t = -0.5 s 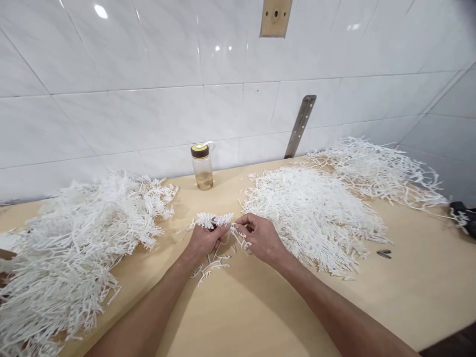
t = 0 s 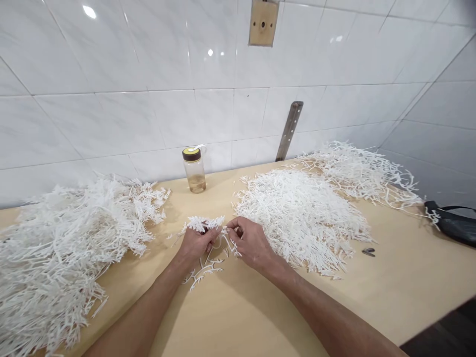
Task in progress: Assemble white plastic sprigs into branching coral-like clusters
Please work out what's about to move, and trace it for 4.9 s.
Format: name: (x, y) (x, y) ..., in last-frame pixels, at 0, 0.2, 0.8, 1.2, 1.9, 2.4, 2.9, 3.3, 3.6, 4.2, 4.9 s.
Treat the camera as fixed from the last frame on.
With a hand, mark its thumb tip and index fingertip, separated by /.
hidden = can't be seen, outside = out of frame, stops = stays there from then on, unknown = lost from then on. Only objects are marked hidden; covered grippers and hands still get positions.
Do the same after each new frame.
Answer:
left hand: (225, 227)/(212, 243) (225, 230)/(212, 243) (228, 237)/(223, 237) (222, 230)/(211, 241) (225, 231)/(213, 241) (222, 227)/(212, 240) (222, 226)/(211, 242) (222, 225)/(212, 241) (223, 229)/(216, 241) (226, 230)/(218, 237) (225, 225)/(221, 233)
right hand: (232, 231)/(228, 233) (233, 233)/(230, 234) (236, 228)/(233, 229) (240, 223)/(239, 219) (238, 221)/(236, 224) (249, 213)/(252, 211) (240, 230)/(233, 224) (227, 230)/(227, 236) (224, 229)/(226, 237) (228, 233)/(227, 236) (235, 228)/(234, 230)

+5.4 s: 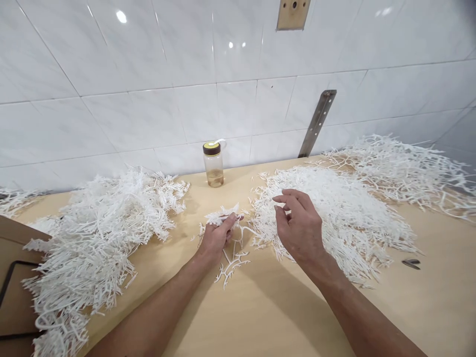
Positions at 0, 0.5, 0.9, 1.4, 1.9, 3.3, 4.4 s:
left hand: (239, 213)/(242, 222) (247, 220)/(238, 230) (247, 222)/(238, 229) (243, 226)/(237, 228) (245, 223)/(241, 222) (244, 218)/(240, 232) (245, 228)/(240, 229)
right hand: (279, 205)/(273, 203) (245, 223)/(247, 230) (245, 224)/(245, 228) (245, 231)/(244, 233) (247, 227)/(246, 230) (245, 223)/(246, 230) (246, 234)/(250, 240)

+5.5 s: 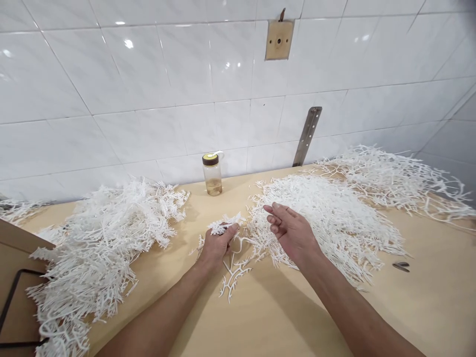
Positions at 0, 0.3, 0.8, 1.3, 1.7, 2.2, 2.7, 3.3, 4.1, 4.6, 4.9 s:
white plastic branching sprig cluster: (228, 231) (228, 230) (228, 231) (229, 234) (231, 234) (224, 230) (224, 229) (236, 240) (234, 233) stops
left hand: (241, 224)/(230, 237) (240, 224)/(231, 237) (241, 225)/(231, 239) (245, 230)/(233, 242) (246, 230)/(240, 243) (228, 217)/(230, 230) (233, 222)/(228, 232) (252, 245)/(236, 247) (251, 234)/(238, 243) (246, 230)/(236, 242) (248, 231)/(236, 244)
right hand: (268, 208)/(269, 213) (238, 232)/(239, 237) (237, 234)/(239, 242) (239, 242)/(243, 245) (245, 232)/(250, 235) (273, 211)/(276, 216) (270, 225)/(278, 243) (269, 217)/(265, 226) (255, 236)/(258, 243) (254, 236)/(253, 235) (255, 233)/(252, 232)

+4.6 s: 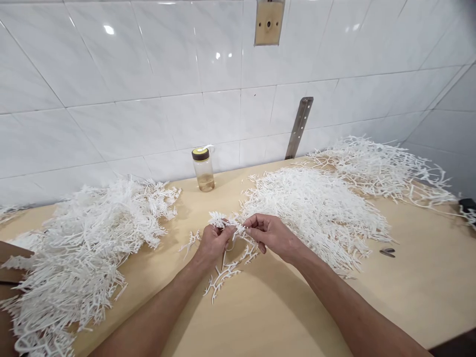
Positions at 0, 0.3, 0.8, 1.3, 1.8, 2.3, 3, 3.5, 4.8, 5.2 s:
white plastic branching sprig cluster: (225, 228) (226, 230) (224, 230) (221, 227) (223, 229) (220, 229) (219, 231) (219, 231) (217, 232) (208, 224)
left hand: (237, 226)/(228, 239) (239, 226)/(228, 240) (241, 227)/(224, 242) (237, 223)/(230, 233) (240, 223)/(234, 231) (237, 223)/(233, 230) (231, 223)/(227, 228) (230, 222)/(231, 227) (232, 225)/(231, 228) (225, 219)/(219, 228)
right hand: (245, 231)/(245, 230) (246, 228)/(244, 227) (245, 229)/(241, 227) (244, 226)/(243, 221) (245, 221)/(244, 231) (242, 227)/(243, 234) (239, 229)/(238, 235) (237, 232)/(238, 237) (241, 230)/(240, 236) (255, 217)/(257, 223)

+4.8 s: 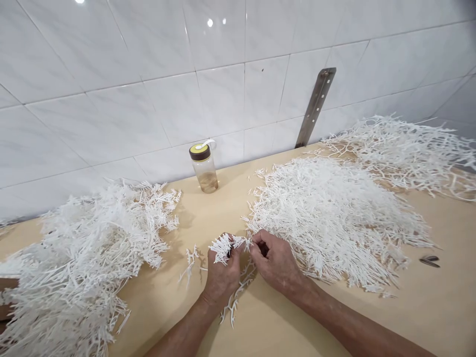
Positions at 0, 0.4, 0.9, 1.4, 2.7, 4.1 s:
white plastic branching sprig cluster: (227, 249) (215, 240) (222, 243) (228, 246) (231, 247) (225, 242)
left hand: (245, 241)/(242, 243) (236, 234)/(228, 243) (243, 238)/(237, 247) (248, 241)/(244, 245) (247, 242)/(246, 248) (245, 240)/(243, 253)
right hand: (254, 245)/(254, 252) (272, 230)/(274, 236) (299, 205)/(288, 212) (255, 241)/(251, 243) (256, 248)/(253, 250) (258, 249)/(255, 256)

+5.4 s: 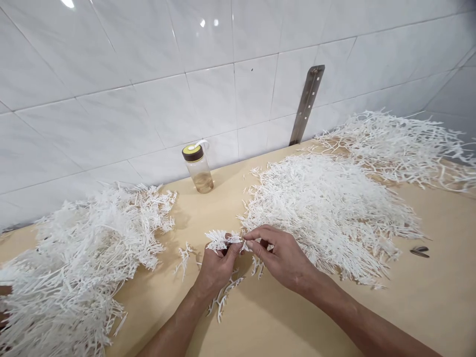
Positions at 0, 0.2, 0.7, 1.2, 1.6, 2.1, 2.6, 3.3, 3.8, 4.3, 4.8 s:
white plastic branching sprig cluster: (223, 243) (224, 243) (223, 241) (218, 237) (225, 239) (227, 241) (225, 237) (225, 237) (225, 237) (226, 236) (219, 233)
right hand: (251, 240)/(244, 239) (250, 243)/(247, 247) (251, 253)/(251, 260) (257, 249)/(258, 254) (260, 234)/(255, 233) (250, 243)/(245, 246) (251, 241)/(247, 246) (250, 241)/(245, 246) (250, 243)/(249, 248) (250, 247)/(249, 253) (244, 259)/(247, 263)

